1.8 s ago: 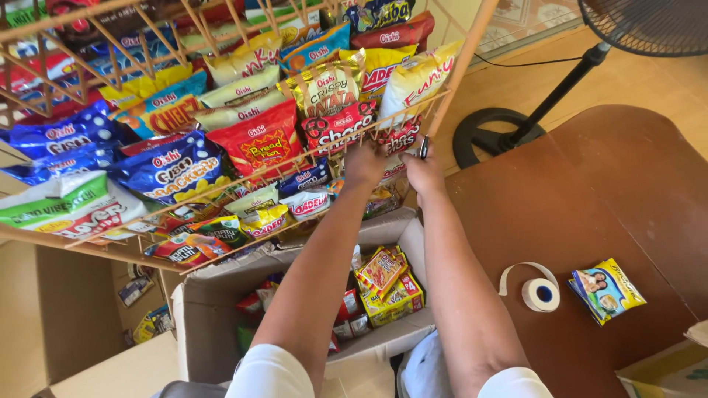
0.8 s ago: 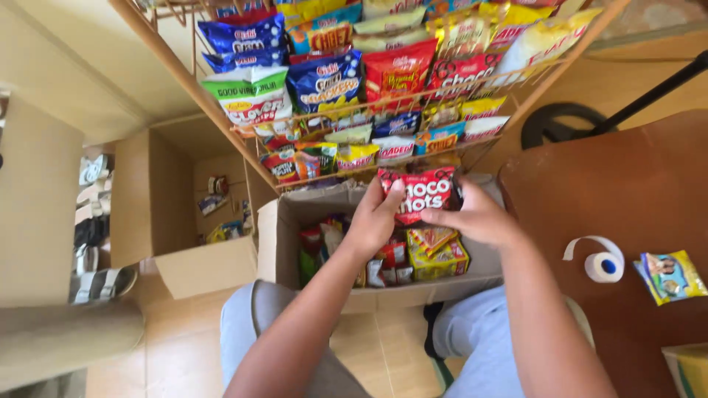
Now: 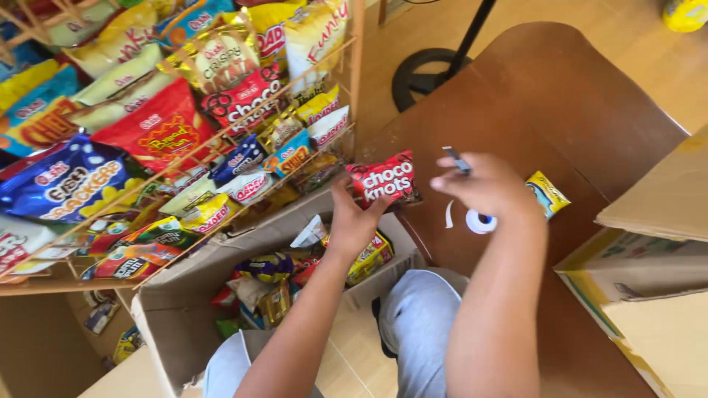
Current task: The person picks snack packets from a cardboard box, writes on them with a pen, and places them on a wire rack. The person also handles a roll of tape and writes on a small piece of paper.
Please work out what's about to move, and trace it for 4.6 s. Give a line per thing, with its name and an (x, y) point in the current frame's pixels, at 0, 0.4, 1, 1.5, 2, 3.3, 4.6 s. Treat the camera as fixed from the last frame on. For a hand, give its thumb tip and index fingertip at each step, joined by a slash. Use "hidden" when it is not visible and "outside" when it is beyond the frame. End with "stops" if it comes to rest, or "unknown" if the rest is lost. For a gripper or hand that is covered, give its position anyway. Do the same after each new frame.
red Choco Knots snack packet: (384, 182) (416, 189) (427, 184) stops
white label tape roll with blue core: (481, 220) (481, 220) (479, 218) (477, 218) (470, 200) (219, 259) (267, 189)
black pen: (457, 161) (511, 198) (501, 189) (496, 190) (482, 164) (273, 228) (334, 153)
left hand: (388, 198)/(355, 175) (420, 208)/(387, 181) (421, 215)/(386, 178) (423, 217)/(393, 179) (430, 203)/(421, 193) (258, 246)/(266, 238) (309, 261)/(306, 246)
right hand: (434, 189)/(441, 171) (490, 210)/(506, 200) (476, 216)/(504, 192) (479, 218)/(487, 205) (474, 198)/(470, 181) (266, 235)/(251, 223) (304, 173)/(301, 155)

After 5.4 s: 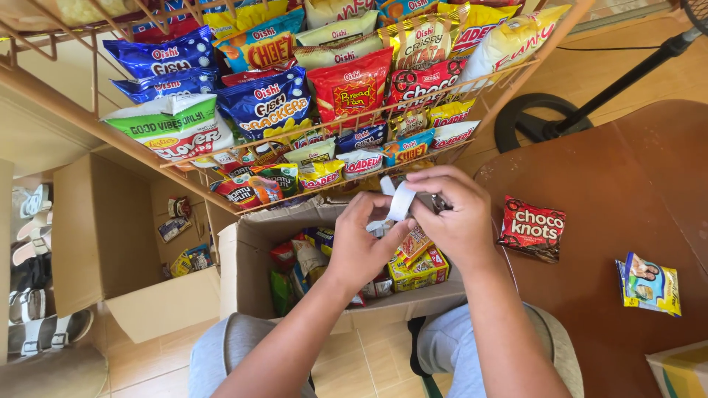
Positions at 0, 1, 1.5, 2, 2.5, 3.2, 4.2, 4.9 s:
white label tape roll with blue core: (403, 200) (412, 200) (410, 198) (410, 198) (409, 198) (410, 199) (525, 181) (582, 224)
black pen: (439, 202) (445, 200) (443, 204) (440, 205) (438, 204) (440, 201) (565, 179) (619, 220)
small white label: hidden hidden hidden hidden hidden hidden (474, 211) (534, 233)
left hand: (414, 227)/(395, 206) (401, 223)/(396, 211) (398, 219)/(392, 213) (395, 217)/(394, 216) (398, 216)/(390, 206) (394, 216)/(388, 209) (471, 214)/(450, 201) (527, 236)/(519, 218)
right hand: (412, 196)/(411, 186) (417, 196)/(410, 179) (414, 197)/(407, 179) (416, 196)/(409, 177) (415, 196)/(409, 176) (420, 197)/(411, 177) (537, 183)/(541, 165) (590, 224)/(607, 226)

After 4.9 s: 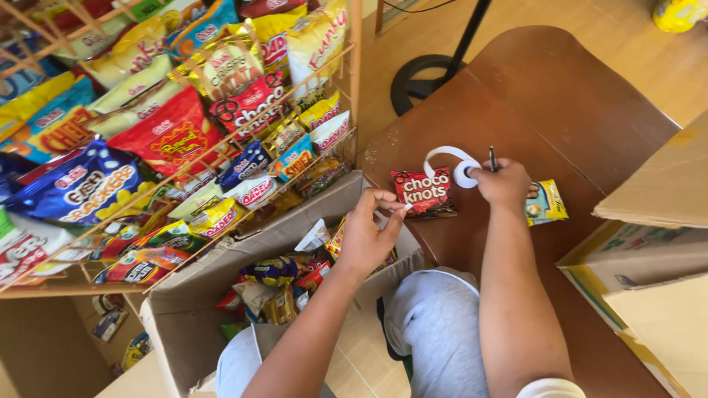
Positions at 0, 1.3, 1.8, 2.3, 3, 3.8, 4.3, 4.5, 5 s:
red Choco Knots snack packet: (424, 192) (418, 193) (373, 222) (236, 290) (231, 282) (234, 276) (247, 269) (238, 276) (246, 275)
black pen: (492, 159) (439, 172) (408, 171) (277, 238) (260, 264) (263, 265) (274, 257) (270, 256) (280, 251)
small white label: (407, 207) hidden (375, 169) (251, 261) hidden hidden hidden hidden hidden
left hand: (402, 211)/(389, 197) (417, 206)/(391, 193) (368, 237)/(354, 224) (234, 287)/(238, 267) (223, 276)/(230, 274) (235, 289)/(231, 267) (239, 275)/(247, 266) (215, 265)/(241, 265) (216, 269)/(234, 260)
right hand: (471, 172)/(486, 168) (429, 184)/(428, 175) (384, 193)/(383, 171) (265, 261)/(263, 256) (244, 284)/(246, 283) (243, 282)/(247, 276) (251, 269)/(262, 230) (246, 277)/(257, 235) (255, 280)/(264, 234)

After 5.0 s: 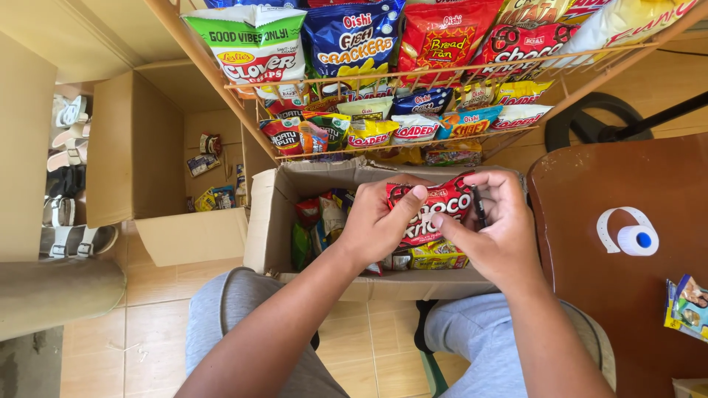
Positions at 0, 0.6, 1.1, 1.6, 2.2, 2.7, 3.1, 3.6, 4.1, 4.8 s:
red Choco Knots snack packet: (433, 210) (433, 213) (420, 208) (430, 219) (430, 227) (434, 224) stops
black pen: (478, 209) (475, 210) (480, 210) (536, 258) (513, 275) (526, 256) (523, 273) (506, 269) stops
small white label: hidden hidden (433, 218) (421, 229) (427, 242) (432, 239) (435, 237) (433, 236) (433, 233) hidden
left hand: (422, 189)/(429, 189) (426, 193)/(429, 195) (407, 180)/(420, 189) (422, 197)/(427, 212) (426, 205)/(417, 231) (430, 202)/(419, 227) (434, 199)/(422, 222) stops
right hand: (433, 220)/(469, 183) (435, 223)/(465, 184) (438, 214)/(460, 189) (548, 226)/(496, 237) (449, 238)/(472, 248) (471, 242)/(491, 237) (463, 235)/(493, 237) (454, 229)/(478, 241) (446, 227)/(470, 242) (449, 225)/(474, 241)

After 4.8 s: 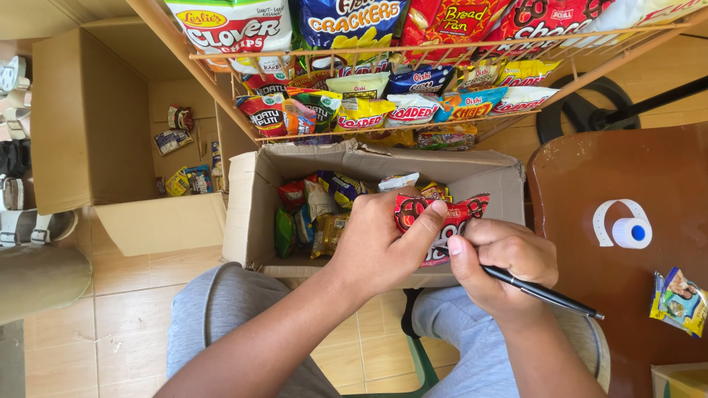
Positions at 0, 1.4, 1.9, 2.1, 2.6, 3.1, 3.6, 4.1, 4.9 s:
black pen: (520, 284) (527, 279) (524, 279) (533, 276) (524, 277) (527, 280) (526, 281) (523, 280) (534, 285)

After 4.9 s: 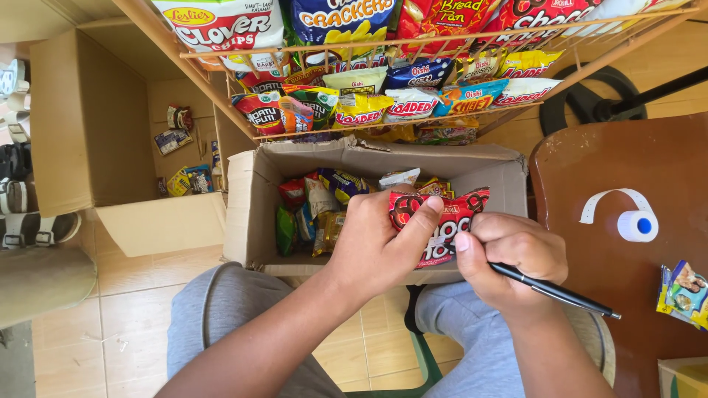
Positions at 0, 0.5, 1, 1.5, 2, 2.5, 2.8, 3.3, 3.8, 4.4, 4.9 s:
red Choco Knots snack packet: (439, 226) (438, 225) (422, 200) (423, 193) (427, 192) (432, 189) (430, 175) (443, 162) (440, 153) (433, 147) (454, 204)
black pen: (533, 282) (530, 279) (567, 215) (568, 186) (599, 190) (609, 202) (591, 228) (518, 290) (462, 285) (467, 280) (562, 282)
small white label: hidden hidden hidden hidden hidden (430, 192) (429, 179) (439, 169) (435, 160) (427, 156) (445, 215)
left hand: (438, 200)/(421, 222) (436, 201)/(421, 221) (425, 178)/(409, 193) (426, 167)/(403, 189) (431, 168)/(410, 183) (422, 167)/(436, 169) (408, 155)/(442, 161) (393, 147)/(443, 146) (392, 144)/(439, 142) (386, 141)/(433, 136) (420, 172)/(440, 175)
right hand: (458, 232)/(490, 253) (459, 228)/(489, 251) (557, 180)/(539, 173) (616, 172)/(537, 207) (664, 174)/(570, 195) (635, 170)/(564, 176) (655, 216)/(565, 240) (588, 275)/(475, 268) (413, 253)/(442, 262) (413, 249)/(441, 264) (561, 277)/(534, 239)

